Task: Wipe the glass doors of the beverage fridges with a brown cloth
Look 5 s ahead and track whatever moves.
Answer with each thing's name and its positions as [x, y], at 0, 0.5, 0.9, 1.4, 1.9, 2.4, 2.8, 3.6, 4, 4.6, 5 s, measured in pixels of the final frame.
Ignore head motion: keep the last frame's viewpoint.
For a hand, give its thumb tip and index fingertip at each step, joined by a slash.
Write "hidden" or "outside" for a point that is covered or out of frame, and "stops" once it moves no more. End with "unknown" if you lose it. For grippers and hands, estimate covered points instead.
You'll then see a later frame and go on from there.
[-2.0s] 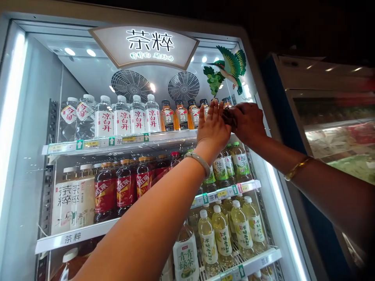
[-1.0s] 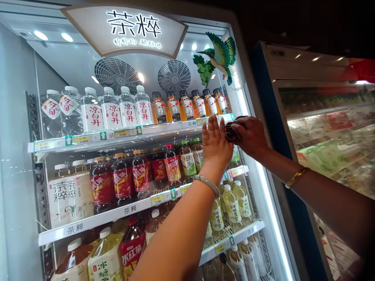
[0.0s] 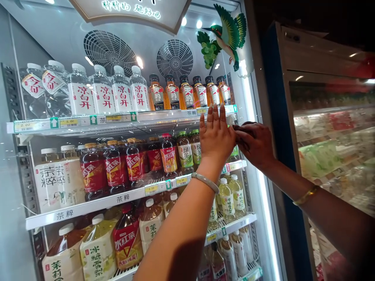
brown cloth: [243, 134] [239, 127] [240, 128] [239, 142] [229, 148] [210, 157] [196, 161] [169, 162] [142, 161] [118, 185] [94, 165]
left hand: [229, 126]/[222, 106] [228, 127]/[221, 108] [225, 130]/[219, 110] [224, 135]/[219, 117] [218, 149]/[213, 129] [193, 156]/[188, 135] [177, 161]/[172, 138] [135, 178]/[126, 152] [104, 187]/[93, 159] [74, 202]/[61, 174] [34, 219]/[23, 186]
right hand: [235, 136]/[232, 131] [232, 129]/[231, 123] [236, 130]/[235, 124] [233, 140]/[231, 134] [223, 152]/[220, 144] [204, 158]/[201, 149] [189, 161]/[187, 154] [160, 171]/[156, 160] [141, 168]/[131, 157] [109, 196]/[101, 187] [79, 185]/[77, 174]

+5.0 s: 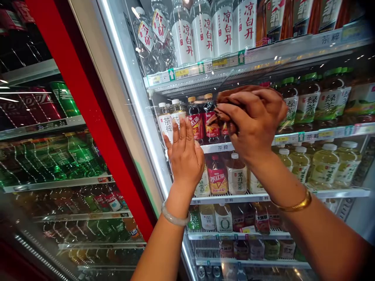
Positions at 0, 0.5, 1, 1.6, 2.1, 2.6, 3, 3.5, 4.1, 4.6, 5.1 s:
brown cloth: [241, 103] [217, 137] [221, 174] [225, 196] [243, 191] [267, 190] [280, 177] [313, 181] [335, 192] [327, 197] [345, 188]
left hand: [194, 145]/[189, 119] [182, 166]/[176, 145] [186, 193]/[185, 174] [190, 196]/[188, 179] [210, 202]/[205, 186] [220, 199]/[210, 183] [233, 201]/[222, 183] [271, 200]/[261, 179] [288, 198]/[287, 179] [296, 203]/[296, 184] [297, 205]/[298, 186]
right hand: [225, 122]/[220, 113] [202, 151]/[196, 144] [204, 185]/[201, 181] [214, 197]/[212, 194] [230, 196]/[227, 191] [253, 197]/[251, 190] [263, 189]/[263, 183] [293, 193]/[291, 186] [315, 196]/[313, 194] [311, 198]/[306, 192] [331, 193]/[328, 186]

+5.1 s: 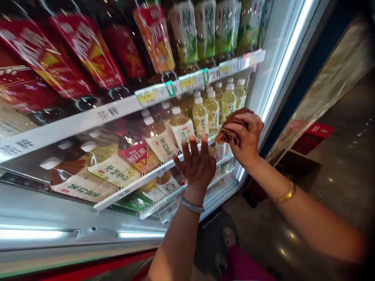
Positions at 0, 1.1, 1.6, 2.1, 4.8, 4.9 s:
brown cloth: [236, 125] [227, 133] [265, 107] [274, 108] hidden [230, 173]
left hand: [208, 155]/[204, 138] [208, 157]/[203, 140] [243, 131]/[245, 111] [251, 133]/[256, 115] [224, 175]/[228, 171] [223, 176]/[227, 172]
right hand: [228, 133]/[226, 127] [217, 141]/[211, 140] [252, 120]/[249, 120] [264, 119]/[264, 117] unknown

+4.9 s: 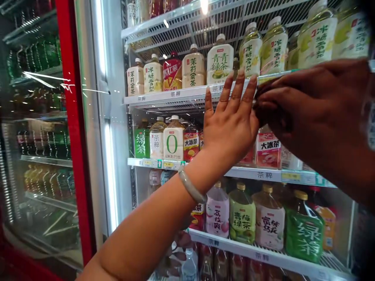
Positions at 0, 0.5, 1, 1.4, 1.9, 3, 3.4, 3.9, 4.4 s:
brown cloth: [278, 108] [309, 83] [324, 97] [267, 113] [253, 102] [173, 152] [155, 143] [140, 158] [162, 177]
left hand: [254, 115]/[262, 75] [250, 118]/[254, 83] [250, 129]/[251, 97] [222, 148]/[226, 120] [203, 148]/[207, 119] [150, 154]/[153, 132] [136, 155]/[135, 133] [120, 167]/[123, 148] [137, 200]/[139, 178]
right hand: [267, 111]/[263, 101] [270, 102]/[264, 95] [279, 122]/[266, 113] [236, 139]/[227, 132] [217, 132]/[216, 125] [150, 168]/[151, 162] [136, 160]/[138, 153] [118, 176]/[117, 170] [137, 201]/[135, 195]

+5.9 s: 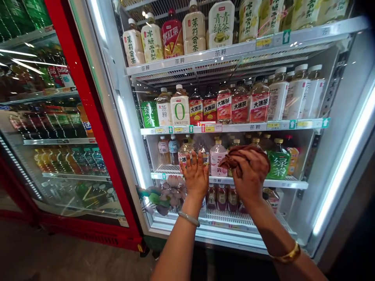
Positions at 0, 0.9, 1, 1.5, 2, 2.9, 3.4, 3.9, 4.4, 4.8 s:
brown cloth: [245, 157] [255, 169] [268, 165] [273, 167] [274, 168] [287, 175] [303, 174] [296, 172] [300, 169] [282, 180]
left hand: [205, 166]/[200, 152] [212, 167]/[199, 153] [212, 169]/[200, 154] [215, 170]/[201, 156] [223, 173]/[209, 159] [250, 183]/[247, 164] [259, 185]/[252, 165] stops
right hand: [235, 166]/[230, 159] [240, 180]/[236, 176] [249, 176]/[245, 171] [256, 173]/[253, 169] [257, 177]/[254, 174] [268, 184]/[265, 181] [284, 180]/[281, 178] [282, 179]/[277, 178] [295, 178]/[291, 169] [268, 190]/[269, 185]

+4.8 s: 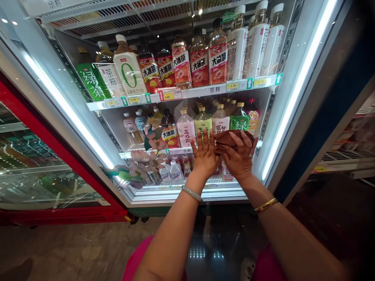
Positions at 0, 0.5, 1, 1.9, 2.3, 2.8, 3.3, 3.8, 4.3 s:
brown cloth: [233, 140] [238, 140] [236, 143] [252, 150] [241, 147] [216, 145] [183, 150] [178, 138] [155, 133]
left hand: [217, 150]/[211, 131] [218, 150]/[212, 132] [218, 150]/[212, 132] [220, 159]/[221, 141] [203, 164]/[200, 148] [193, 168]/[192, 150] [181, 170]/[179, 147] [183, 150]/[185, 139] [166, 145]/[161, 133]
right hand: [222, 151]/[223, 147] [223, 147]/[222, 143] [223, 151]/[221, 146] [242, 153]/[245, 144] [227, 154]/[223, 144] [212, 154]/[212, 141] [184, 160]/[184, 143] [193, 141]/[185, 130] [188, 141]/[179, 129]

